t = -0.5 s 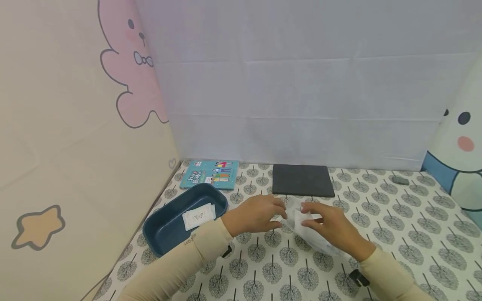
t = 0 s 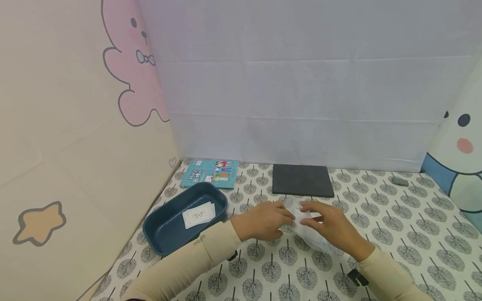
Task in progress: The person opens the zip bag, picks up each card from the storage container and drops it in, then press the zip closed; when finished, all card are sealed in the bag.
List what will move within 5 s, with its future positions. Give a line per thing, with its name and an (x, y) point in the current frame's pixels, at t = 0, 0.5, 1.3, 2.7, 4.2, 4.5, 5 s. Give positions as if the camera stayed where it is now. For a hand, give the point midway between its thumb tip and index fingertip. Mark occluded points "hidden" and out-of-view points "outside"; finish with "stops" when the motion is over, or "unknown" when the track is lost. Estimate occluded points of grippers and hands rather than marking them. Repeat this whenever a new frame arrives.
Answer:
white paper card: (198, 216) (198, 216) (198, 216) (203, 212) (234, 200) (255, 201) (278, 210)
left hand: (287, 229) (241, 206) (200, 214) (200, 217) (231, 202) (250, 206) (272, 215)
right hand: (300, 216) (307, 213) (310, 213) (312, 214) (307, 215) stops

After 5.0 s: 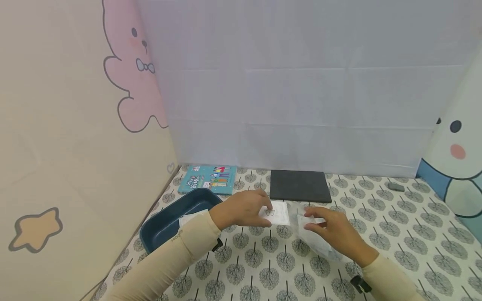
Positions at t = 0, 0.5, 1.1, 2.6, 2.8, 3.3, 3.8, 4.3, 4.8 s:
white paper card: (275, 212) (284, 218) (292, 221) hidden hidden hidden hidden hidden hidden
left hand: (269, 220) (279, 225) (285, 229) (234, 205) (213, 209) (197, 221) (192, 227) (189, 226) (189, 220)

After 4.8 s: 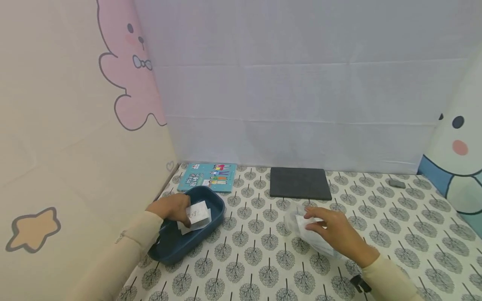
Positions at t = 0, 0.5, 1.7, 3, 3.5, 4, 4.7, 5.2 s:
white paper card: (195, 213) (209, 199) (275, 208) (291, 220) (300, 228) hidden hidden hidden
left hand: (188, 218) (203, 204) (265, 216) (283, 230) (287, 234) (261, 214) (205, 210) (192, 225)

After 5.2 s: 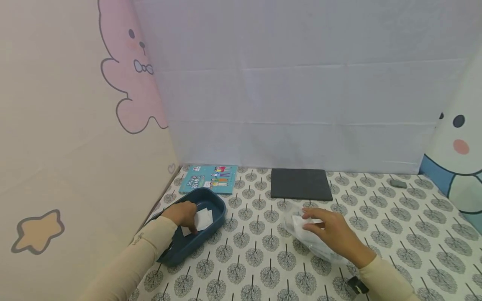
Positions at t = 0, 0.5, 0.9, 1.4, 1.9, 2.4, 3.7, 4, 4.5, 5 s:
white paper card: (197, 221) (198, 221) (197, 219) (199, 219) (200, 217) (212, 200) (277, 218) (283, 224) (289, 224) (296, 226)
left hand: (193, 226) (192, 226) (193, 221) (196, 221) (194, 217) (207, 206) (270, 225) (273, 230) (281, 232) (285, 236)

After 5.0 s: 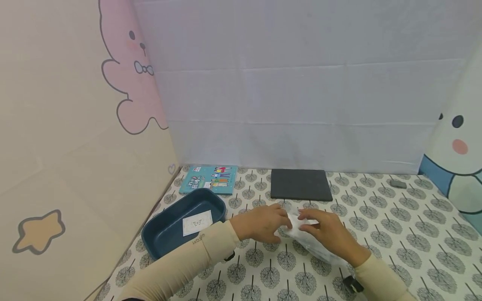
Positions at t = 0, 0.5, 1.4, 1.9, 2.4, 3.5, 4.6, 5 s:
white paper card: (197, 223) (197, 223) (197, 223) (197, 223) (197, 223) (201, 219) (240, 207) (268, 217)
left hand: (285, 236) (286, 238) (221, 211) (200, 220) (195, 226) (194, 222) (235, 213) (262, 222)

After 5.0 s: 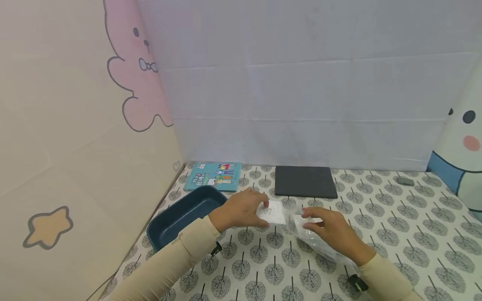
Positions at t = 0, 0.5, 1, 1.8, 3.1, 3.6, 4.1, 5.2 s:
clear plastic zip bag: (313, 236) (313, 235) (313, 235) (312, 234) (303, 216) (294, 214) stops
white paper card: (272, 212) (283, 218) (289, 219) (297, 223) hidden hidden hidden hidden
left hand: (266, 219) (277, 225) (282, 225) (286, 226) (291, 199) (288, 197) (285, 196) (284, 194)
right hand: (302, 223) (302, 222) (303, 222) (301, 221) (300, 200) (292, 196) (288, 193) (300, 193)

